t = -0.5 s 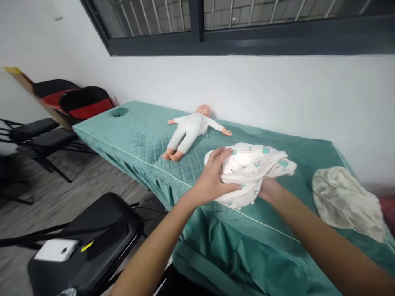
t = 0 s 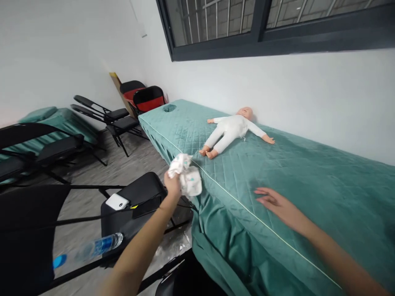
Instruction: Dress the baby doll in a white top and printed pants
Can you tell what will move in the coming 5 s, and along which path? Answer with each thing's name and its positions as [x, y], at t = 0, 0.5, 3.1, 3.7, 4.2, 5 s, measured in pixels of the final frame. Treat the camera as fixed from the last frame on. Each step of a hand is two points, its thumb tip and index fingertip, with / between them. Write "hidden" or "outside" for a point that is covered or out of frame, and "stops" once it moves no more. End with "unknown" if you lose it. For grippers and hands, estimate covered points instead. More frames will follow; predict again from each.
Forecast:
teal-print baby clothes: [186, 174] [147, 198] [160, 199] stops
cream printed baby pants: hidden hidden hidden [280, 165] [287, 166] [292, 170]
left hand: [177, 172]/[173, 169] [154, 195]/[147, 192] [282, 176]/[284, 173] [272, 166]/[266, 158] [267, 163]/[270, 162] [262, 161]/[267, 161]
right hand: [259, 198]/[255, 191] [292, 204]/[285, 201] unknown

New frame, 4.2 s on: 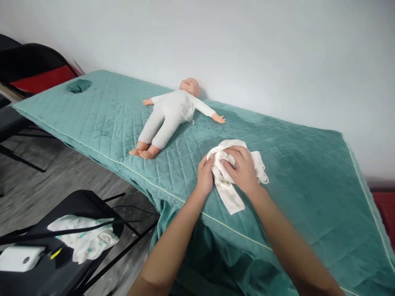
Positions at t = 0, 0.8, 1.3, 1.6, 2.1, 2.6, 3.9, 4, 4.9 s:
white long-sleeved baby top: [228, 174] [225, 175] [227, 172] [230, 171] [230, 173] [246, 177] [248, 174] [247, 173] [251, 151]
cream printed baby pants: [233, 160] [237, 163] [310, 190] [323, 202] [340, 217] [351, 216] stops
left hand: [215, 155]/[219, 152] [209, 154]/[216, 152] [203, 153]/[210, 149] [205, 153]/[211, 150] [209, 155]/[212, 151] [259, 154]/[249, 152] [242, 163]/[246, 157] [242, 160]/[244, 152] [247, 132]/[243, 123]
right hand: [223, 161]/[221, 153] [231, 169]/[245, 165] [325, 166]/[310, 160] unknown

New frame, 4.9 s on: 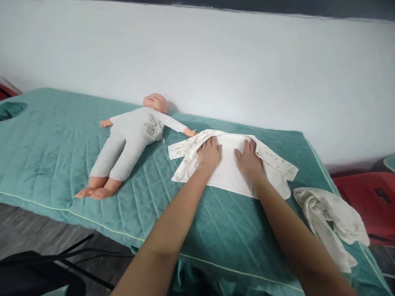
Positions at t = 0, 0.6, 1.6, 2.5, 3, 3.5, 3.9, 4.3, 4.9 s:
white long-sleeved baby top: [229, 163] [229, 163] [237, 166] [240, 166] [244, 167] [246, 166] [248, 166] [248, 167] [243, 168]
left hand: [222, 145]/[217, 135] [219, 147]/[218, 145] [165, 146]/[170, 139] [182, 187]/[196, 176] [184, 174]/[189, 172] [187, 185]/[195, 172] [199, 184]/[200, 182] [204, 186]/[205, 182] [177, 174]/[170, 168]
right hand: [238, 149]/[246, 141] [237, 150]/[246, 142] [208, 141]/[213, 134] [215, 141]/[217, 133] [217, 140]/[219, 134] [212, 148]/[213, 139] [222, 148]/[217, 138] [225, 147]/[222, 138] [213, 140]/[212, 135]

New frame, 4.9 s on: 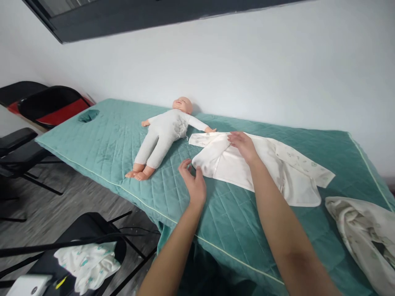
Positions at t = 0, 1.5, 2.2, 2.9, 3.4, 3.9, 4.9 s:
white long-sleeved baby top: [262, 167] [254, 165] [256, 164] [245, 159] [248, 159] [248, 162] [245, 162]
left hand: [197, 167]/[191, 161] [214, 173]/[219, 168] [238, 146]/[237, 138] [235, 147]/[238, 134] [235, 146]/[235, 131] [236, 147]/[237, 142] [236, 157]/[240, 151]
right hand: [231, 138]/[231, 134] [278, 153]/[281, 143] [289, 156]/[280, 142] [249, 157]/[255, 146] [259, 151]/[271, 139] [261, 152]/[266, 145] [240, 157]/[243, 146]

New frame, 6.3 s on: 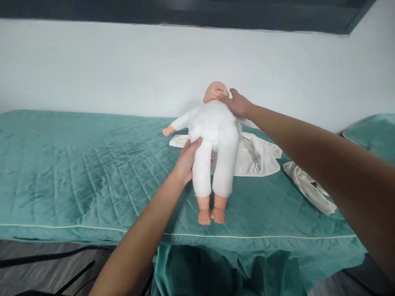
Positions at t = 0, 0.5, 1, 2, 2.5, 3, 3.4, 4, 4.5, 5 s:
baby doll: [215, 130] [228, 143] [228, 149] [229, 151] [229, 151] [234, 154] [237, 154] [238, 148] [238, 148] [229, 146]
white long-sleeved baby top: [248, 155] [248, 155] [198, 156] [198, 154] [203, 158] [203, 156] [206, 156] [209, 154] [210, 152] [207, 147]
left hand: [202, 138]/[204, 136] [214, 147]/[215, 146] [176, 139]/[174, 140] [188, 139]/[186, 136] [205, 147]/[204, 142] [188, 140]/[189, 142] [193, 138]/[192, 143] [197, 148]/[192, 148] [211, 147]/[210, 146] [208, 146]/[211, 147]
right hand: [218, 95]/[228, 93] [233, 118]/[239, 116] [202, 137]/[198, 130] [195, 131]/[200, 127] [196, 129]/[200, 125] [199, 138]/[203, 135] [204, 141]/[209, 136] [252, 133]/[252, 126] [258, 142]/[257, 139] [246, 144]/[247, 136]

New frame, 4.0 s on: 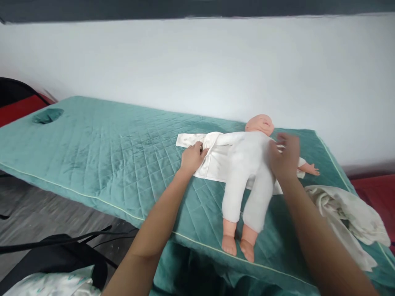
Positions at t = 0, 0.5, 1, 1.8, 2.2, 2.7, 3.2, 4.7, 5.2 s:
baby doll: [252, 156] [252, 156] [241, 153] [238, 150] [237, 152] [234, 154] [233, 153] [225, 154] [223, 153]
white long-sleeved baby top: [216, 158] [218, 156] [213, 152] [252, 163] [246, 156] [236, 156] [233, 154] [262, 160] hidden
left hand: [206, 148]/[203, 147] [221, 151]/[220, 149] [217, 150]/[220, 150] [220, 132]/[222, 134] [240, 146]/[238, 146] [214, 179]/[214, 171] [210, 154]/[213, 154] [263, 146]/[270, 144] [260, 145]/[263, 145]
right hand: [271, 142]/[273, 134] [277, 154]/[277, 150] [260, 154]/[264, 144] [255, 153]/[254, 145] [251, 153]/[249, 144] [251, 153]/[249, 145] [251, 153]/[249, 146] [307, 148]/[312, 154] unknown

